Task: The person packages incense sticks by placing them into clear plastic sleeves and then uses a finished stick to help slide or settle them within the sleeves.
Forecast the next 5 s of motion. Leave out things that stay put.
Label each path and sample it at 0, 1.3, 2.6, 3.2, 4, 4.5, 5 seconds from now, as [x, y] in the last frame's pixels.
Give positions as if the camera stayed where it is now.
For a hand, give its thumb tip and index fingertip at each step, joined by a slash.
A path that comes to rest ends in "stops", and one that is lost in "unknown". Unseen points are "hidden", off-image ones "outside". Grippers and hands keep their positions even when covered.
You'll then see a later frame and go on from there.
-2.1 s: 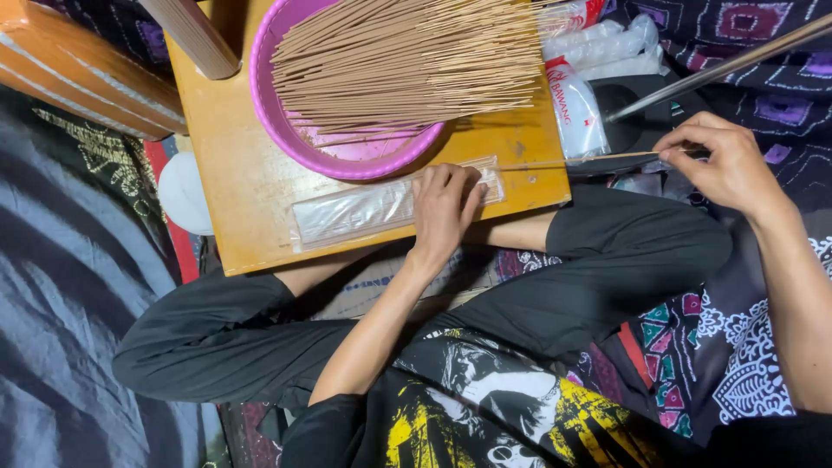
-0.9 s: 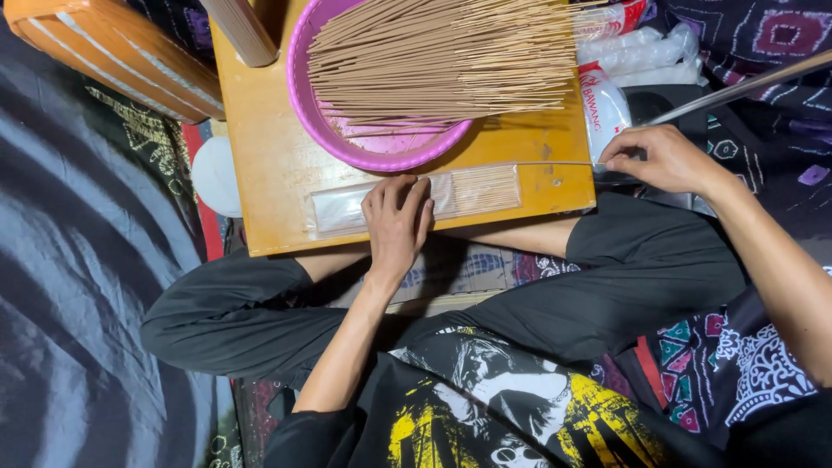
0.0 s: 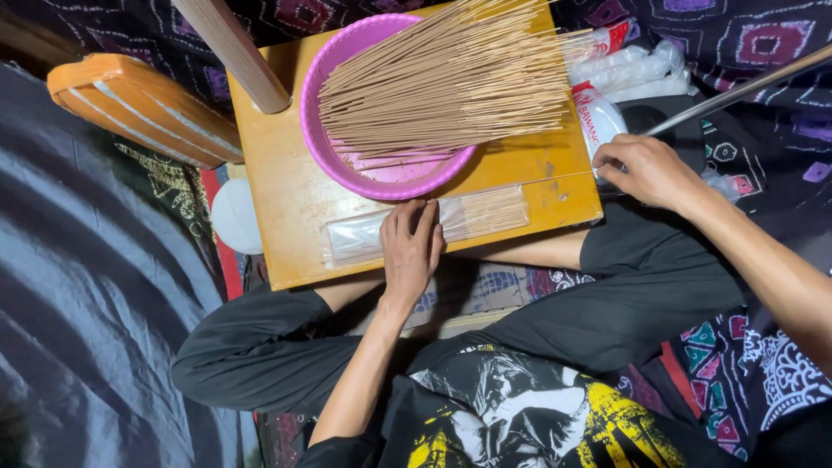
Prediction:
thin tan incense stick: [504, 185] [453, 194] hidden hidden hidden hidden hidden
left hand: [438, 227]/[432, 201] [437, 224]/[435, 200] [450, 249]/[434, 207] [442, 242]/[430, 211] [414, 103]/[415, 92] [380, 53]/[377, 36] [442, 147]/[447, 132]
right hand: [609, 171]/[602, 165] [533, 182]/[537, 169] [501, 196]/[506, 226] [494, 144]/[489, 134] [501, 70]/[499, 66] [492, 48]/[489, 43] [512, 114]/[517, 116]

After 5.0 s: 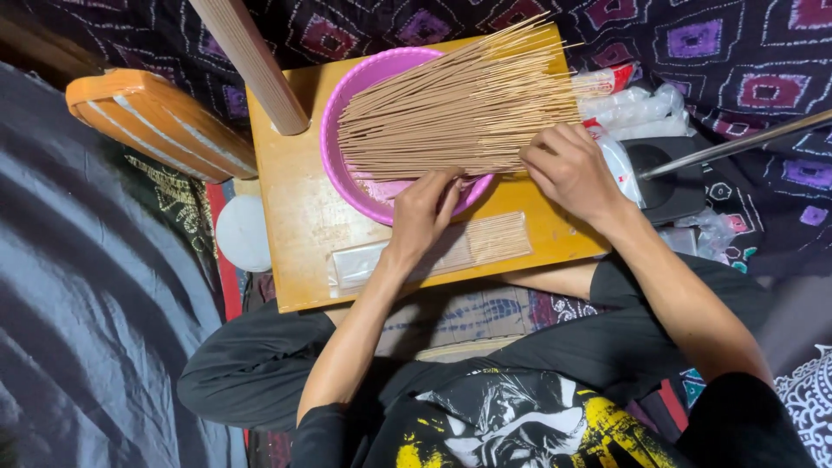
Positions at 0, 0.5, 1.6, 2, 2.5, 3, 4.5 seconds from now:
thin tan incense stick: hidden [438, 177] [413, 140] [446, 108] [527, 106] [517, 172] [517, 191]
left hand: [459, 186]/[464, 173] [472, 189]/[469, 173] [438, 169]/[431, 168] [361, 90]/[344, 87] [473, 227]/[475, 219] [444, 223]/[446, 220] [437, 221]/[435, 221]
right hand: [525, 158]/[529, 160] [495, 179]/[488, 174] [484, 226]/[476, 217] [497, 219]/[491, 208] [478, 188]/[476, 179] [540, 150]/[538, 140] [473, 214]/[474, 200]

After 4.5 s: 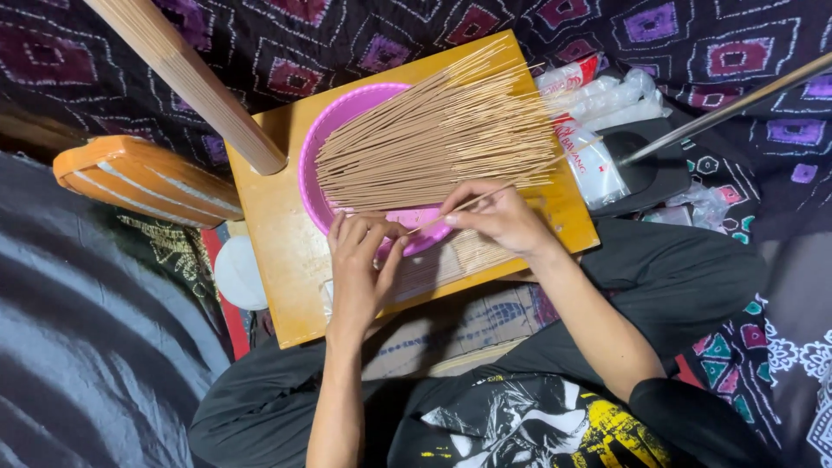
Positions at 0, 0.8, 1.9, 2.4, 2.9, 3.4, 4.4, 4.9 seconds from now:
thin tan incense stick: [484, 196] [462, 217] [447, 205] [384, 190] [381, 167] [414, 165] [391, 170] [373, 184]
left hand: [408, 238]/[406, 238] [432, 250]/[433, 245] [459, 272]/[467, 263] [421, 232]/[432, 228] [433, 234]/[427, 231] [306, 86]/[316, 84] [354, 156]/[352, 149] [382, 182]/[379, 175]
right hand: [445, 224]/[444, 211] [438, 249]/[434, 237] [444, 240]/[443, 236] [461, 225]/[449, 239] [444, 250]/[431, 258] [478, 252]/[457, 254] [501, 207]/[488, 207] [482, 192]/[470, 189]

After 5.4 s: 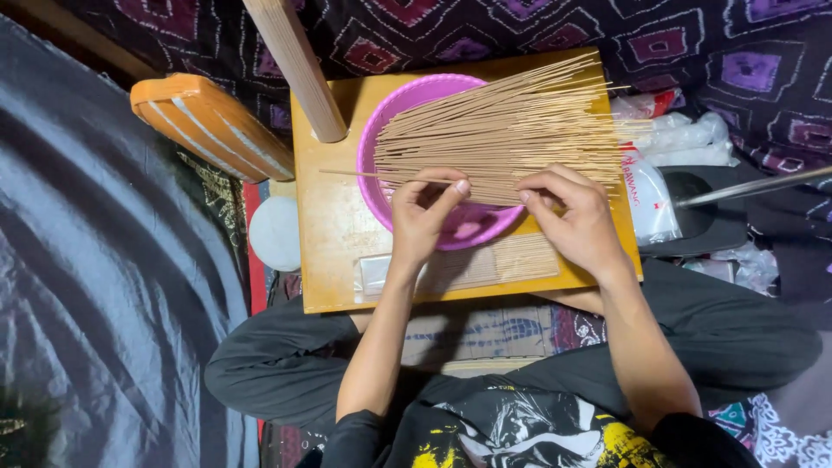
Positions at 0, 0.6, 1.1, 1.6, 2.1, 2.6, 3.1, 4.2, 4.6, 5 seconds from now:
thin tan incense stick: [422, 181] [446, 191] [417, 204] [518, 206] [638, 250] [631, 248] [528, 240] [488, 234] [461, 238] hidden
left hand: [468, 185]/[465, 178] [419, 187]/[415, 179] [475, 205]/[469, 197] [404, 221]/[408, 226] [524, 256]/[521, 249] [519, 274]/[522, 259] [458, 277]/[454, 257] [462, 268]/[464, 247] stops
right hand: [525, 196]/[512, 191] [545, 196]/[536, 189] [517, 205]/[508, 201] [622, 218]/[616, 208] [734, 265]/[724, 250] [683, 254]/[674, 246] [611, 242]/[606, 236] [572, 232]/[569, 225] [541, 238]/[537, 229] [488, 236]/[478, 225]

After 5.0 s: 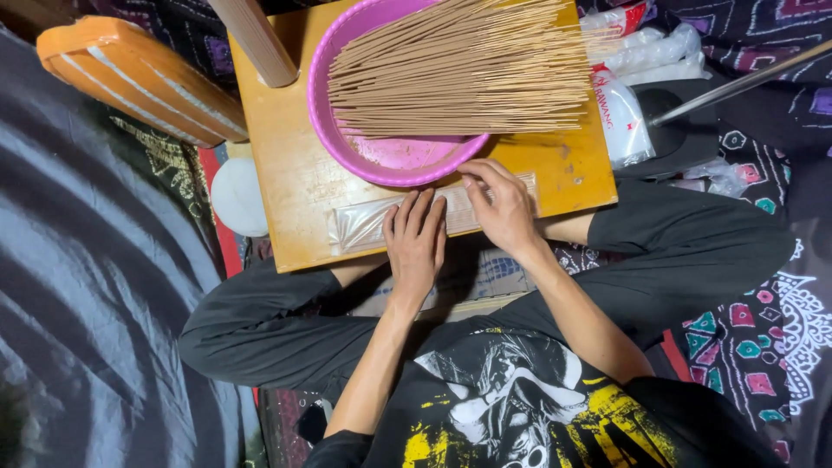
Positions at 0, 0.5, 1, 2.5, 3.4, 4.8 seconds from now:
thin tan incense stick: hidden hidden hidden [388, 124] [381, 73] [418, 161]
left hand: [444, 220]/[445, 196] [454, 223]/[442, 197] [459, 234]/[447, 194] [463, 145]/[456, 133] [466, 147]/[461, 140] [391, 160]/[386, 151]
right hand: [469, 183]/[457, 171] [515, 192]/[515, 173] [483, 187]/[482, 208] [474, 153]/[468, 148] [476, 163]/[467, 157] [521, 174]/[510, 169]

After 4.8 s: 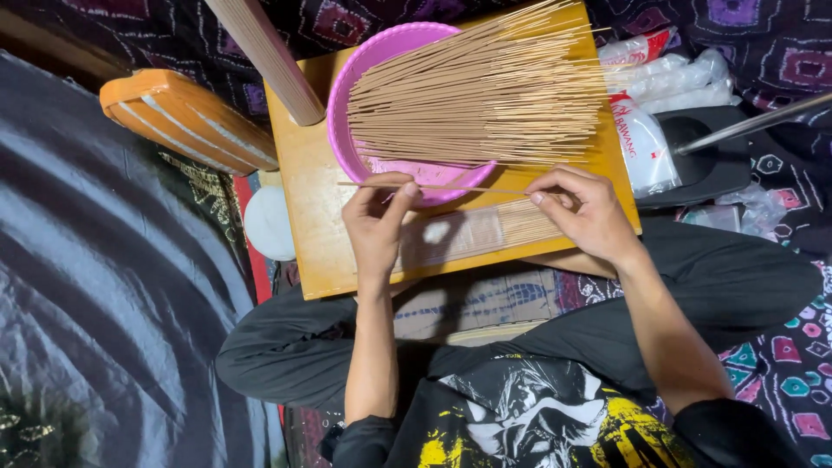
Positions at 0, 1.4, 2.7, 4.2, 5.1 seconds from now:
thin tan incense stick: [439, 187] [627, 212] [523, 205] [492, 207] [454, 223]
left hand: [415, 187]/[410, 179] [511, 234]/[505, 222] [455, 247]/[449, 224] [454, 247]/[456, 224] [446, 251]/[448, 229]
right hand: [537, 200]/[527, 195] [710, 223]/[698, 210] [611, 202]/[606, 193] [580, 190]/[572, 190] [545, 209]/[536, 204]

